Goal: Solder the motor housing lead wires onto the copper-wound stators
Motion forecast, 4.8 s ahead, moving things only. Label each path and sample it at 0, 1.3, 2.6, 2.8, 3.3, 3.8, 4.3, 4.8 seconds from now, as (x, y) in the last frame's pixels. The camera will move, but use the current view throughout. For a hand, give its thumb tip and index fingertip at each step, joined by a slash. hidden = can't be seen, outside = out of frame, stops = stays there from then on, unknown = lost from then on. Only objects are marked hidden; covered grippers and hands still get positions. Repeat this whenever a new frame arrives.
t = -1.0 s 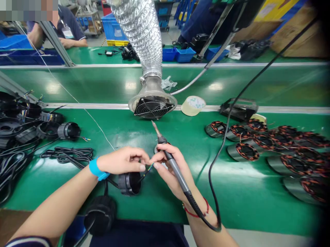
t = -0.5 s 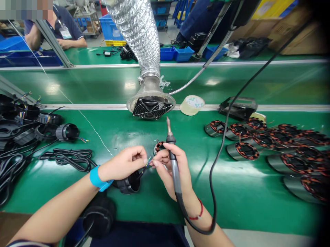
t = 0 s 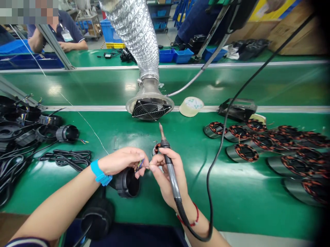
grey soldering iron: (171, 172) (203, 175) (200, 176) (199, 176) (196, 177) (202, 175) (186, 161) (170, 154)
black motor housing with lead wires: (127, 183) (133, 169) stops
thin solder wire: (80, 114) (93, 115) (93, 114) (93, 114) (93, 114) (94, 114) (92, 113) (89, 113)
left hand: (150, 158)/(146, 167) (153, 146)/(150, 148) (152, 144)/(151, 146) stops
right hand: (153, 165)/(160, 151) (180, 161)/(182, 154) unknown

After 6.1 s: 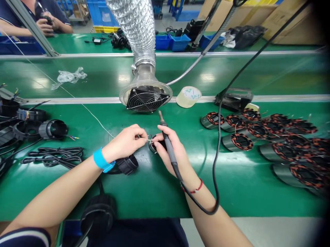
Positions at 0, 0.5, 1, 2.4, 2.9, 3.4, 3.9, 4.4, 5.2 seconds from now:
grey soldering iron: (171, 152) (201, 169) (197, 189) (196, 187) (176, 158) (172, 156) (174, 158) (167, 159) (166, 158)
thin solder wire: (81, 104) (83, 106) (87, 107) (89, 108) (89, 108) (85, 107) (80, 106) (84, 103) (82, 105)
left hand: (145, 139)/(146, 144) (145, 142)/(145, 145) (145, 142)/(145, 146) (145, 141)/(146, 144) (145, 140)/(146, 143) (144, 132)/(143, 136) (146, 138)/(144, 140) (142, 142)/(142, 140) (144, 145)/(144, 148)
right hand: (156, 143)/(158, 127) (173, 152)/(174, 138) (171, 169)/(177, 163) (171, 169)/(177, 161) (162, 145)/(161, 132) (161, 147)/(163, 133) (162, 148)/(165, 134) (159, 149)/(157, 136) (155, 148)/(156, 134)

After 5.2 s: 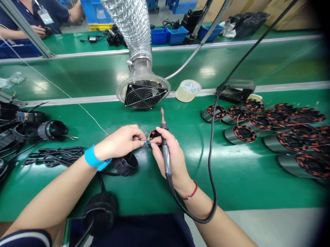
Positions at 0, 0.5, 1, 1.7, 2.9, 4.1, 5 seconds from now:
grey soldering iron: (166, 154) (173, 153) (172, 153) (195, 168) (206, 176) (197, 184) (203, 171)
thin solder wire: (78, 104) (92, 99) (88, 100) (76, 109) (83, 113) stops
right hand: (154, 144)/(154, 129) (155, 145)/(161, 127) (156, 146)/(157, 129) (172, 152)/(173, 134) (177, 162)/(178, 154) (172, 169)/(175, 159) (175, 157)/(178, 138)

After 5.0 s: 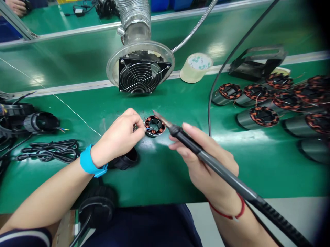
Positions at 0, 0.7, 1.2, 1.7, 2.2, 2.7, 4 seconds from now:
grey soldering iron: (214, 165) (167, 135) (160, 133) (175, 134) (174, 136) (172, 140) (169, 135)
copper-wound stator: (155, 126) (152, 126) (152, 129) (158, 143) (158, 143) (156, 144) (154, 140)
black motor housing with lead wires: (124, 160) (123, 160) (123, 157) (125, 146) (126, 148) (122, 153) (129, 158)
thin solder wire: (63, 102) (52, 97) (71, 97) stops
left hand: (142, 128)/(142, 133) (142, 127)/(141, 133) (140, 139)/(132, 145) (149, 124)/(142, 131) (163, 126)/(152, 132) (148, 133)/(139, 139) (153, 132)/(143, 144)
right hand: (178, 148)/(183, 126) (155, 131)/(152, 118) (152, 135)/(149, 117) (160, 127)/(160, 114) (161, 129)/(159, 115) (157, 136)/(155, 121) (156, 140)/(156, 120)

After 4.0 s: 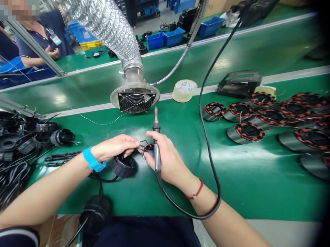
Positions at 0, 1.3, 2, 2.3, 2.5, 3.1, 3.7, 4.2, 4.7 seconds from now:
grey soldering iron: (157, 148) (169, 148) (204, 161) outside (252, 136) (160, 159) (153, 158) (153, 158) (154, 155)
copper-wound stator: (148, 152) (112, 117) stops
copper-wound stator: (246, 133) (246, 133) (246, 133) (246, 133) (237, 132) (143, 155) stops
black motor housing with lead wires: (124, 166) (104, 133) stops
black motor housing with lead wires: (96, 213) (96, 213) (118, 194) (129, 159) (113, 195) stops
thin solder wire: (85, 117) (36, 120) (47, 153) (61, 123) (52, 120) (48, 127) (57, 116) (59, 116) (56, 121)
left hand: (144, 145)/(136, 155) (98, 116)/(95, 118) (103, 201)/(113, 180) (119, 165)/(121, 158) (114, 150)/(120, 152) (125, 145)/(127, 146) (135, 149)/(134, 155) (137, 154)/(136, 162) (138, 160)/(137, 170)
right hand: (148, 152)/(146, 135) (158, 140)/(156, 131) (185, 147)/(177, 131) (282, 141)/(281, 129) (239, 137)/(241, 129) (152, 161)/(144, 151) (141, 167)/(139, 149) (142, 164)/(140, 148) (142, 162)/(141, 145)

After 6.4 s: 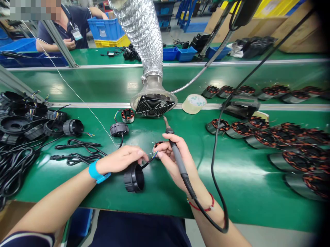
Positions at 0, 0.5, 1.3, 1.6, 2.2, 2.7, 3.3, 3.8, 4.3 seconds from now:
grey soldering iron: (178, 158) (183, 158) (183, 165) (178, 161) (198, 180) (197, 180) (196, 180) (187, 161) (173, 155)
black motor housing with lead wires: (134, 178) (135, 176) (135, 176) (134, 171) (133, 167) stops
thin solder wire: (89, 108) (88, 108) (90, 106) (93, 103) (98, 100) (102, 105) (102, 106) (98, 104) (94, 102)
left hand: (145, 154)/(147, 164) (143, 151)/(150, 152) (158, 155)/(157, 165) (156, 154)/(152, 156) (150, 145)/(149, 146) (151, 144)/(150, 146) (151, 143)/(150, 146) (151, 142)/(149, 144) (150, 141)/(148, 144)
right hand: (158, 153)/(163, 137) (162, 151)/(170, 137) (163, 157)/(171, 143) (165, 153)/(169, 139) (177, 168)/(178, 160) (177, 168)/(177, 160) (177, 168)/(176, 159) (169, 147)/(169, 134) (162, 148)/(164, 135)

